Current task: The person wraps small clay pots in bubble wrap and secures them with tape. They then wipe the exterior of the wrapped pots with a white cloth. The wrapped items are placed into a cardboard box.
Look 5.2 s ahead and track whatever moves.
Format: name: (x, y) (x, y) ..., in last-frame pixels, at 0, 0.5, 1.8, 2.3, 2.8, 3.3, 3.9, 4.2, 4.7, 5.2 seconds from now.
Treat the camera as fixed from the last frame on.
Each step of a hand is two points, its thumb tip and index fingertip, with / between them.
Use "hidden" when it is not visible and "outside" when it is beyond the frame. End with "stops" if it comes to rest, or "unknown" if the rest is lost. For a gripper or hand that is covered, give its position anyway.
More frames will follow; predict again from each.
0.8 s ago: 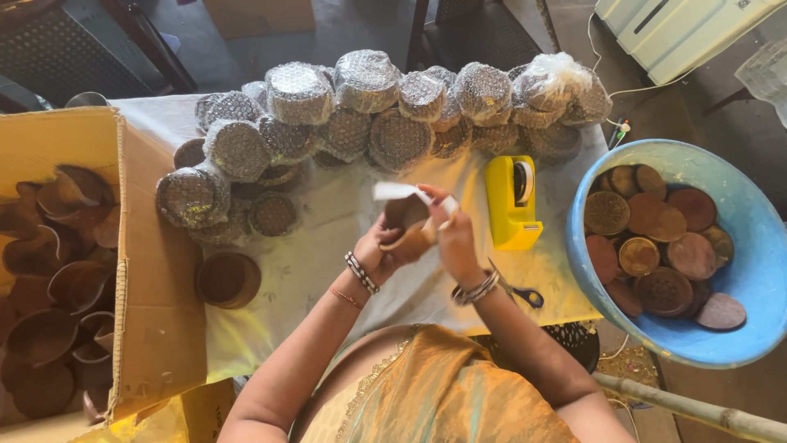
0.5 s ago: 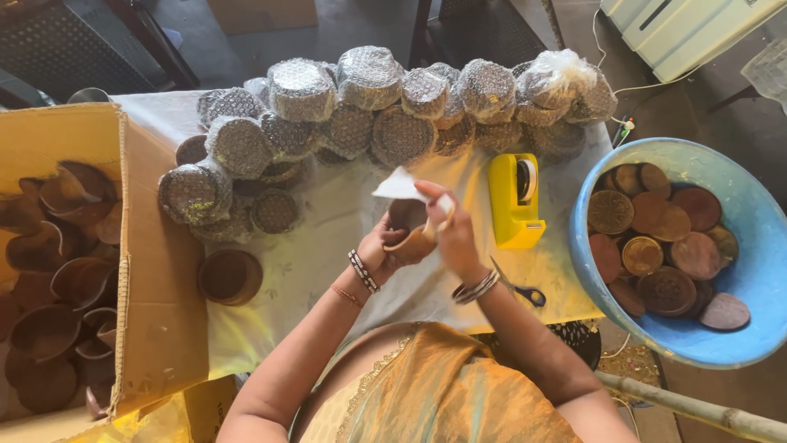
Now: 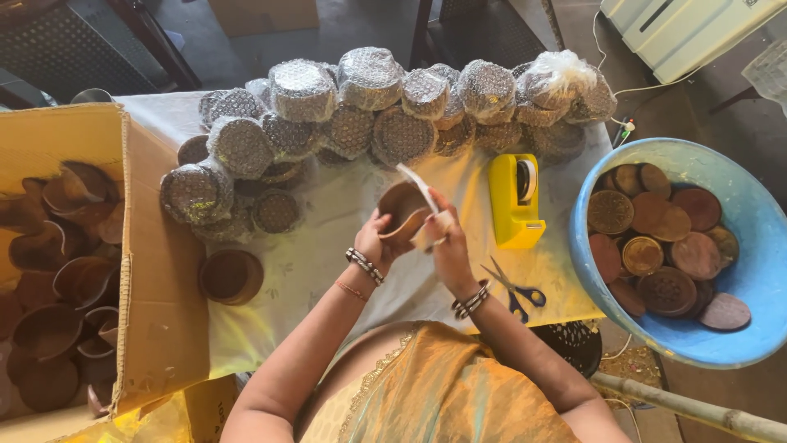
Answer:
small brown clay pot: (405, 213) (418, 228) (420, 237) (407, 243) (416, 217) (421, 233) (423, 233) (409, 230) (435, 236) (410, 237)
small white cloth: (425, 203) (449, 198) (411, 203) (412, 209) (428, 224) (449, 198) (429, 193) (415, 210) (452, 206) (416, 211)
left hand: (386, 214)/(396, 201) (400, 211)/(414, 206) (402, 229)/(414, 218) (404, 229)/(417, 212) (392, 205)/(406, 196) (406, 212)/(415, 194) (418, 221)/(413, 204) (403, 212)/(404, 194) (416, 224)/(427, 211) (401, 216)/(416, 207)
right hand: (433, 216)/(427, 193) (445, 204)/(442, 196) (438, 196)/(410, 201) (415, 222)/(415, 206) (453, 215)/(435, 211) (454, 201)/(439, 200) (450, 186)/(439, 175) (424, 228)/(430, 203) (466, 193)/(454, 204) (414, 230)/(412, 209)

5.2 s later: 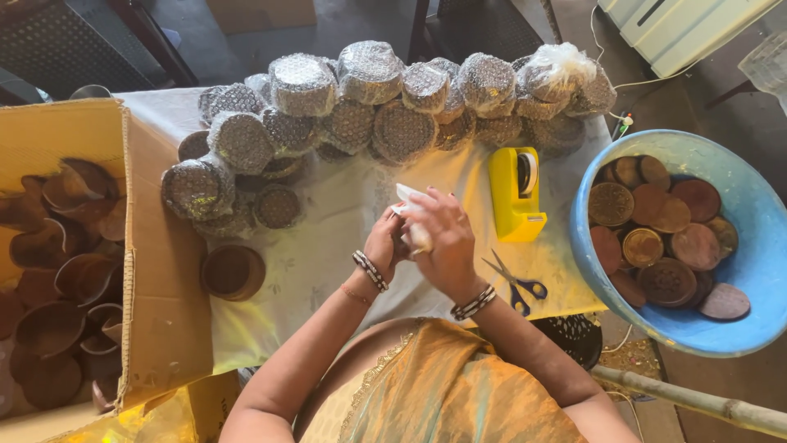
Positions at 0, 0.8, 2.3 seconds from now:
left hand: (398, 213)/(413, 204) (388, 215)/(402, 205) (393, 228)/(403, 221)
right hand: (410, 227)/(408, 206) (423, 205)/(416, 194) (428, 205)/(399, 213)

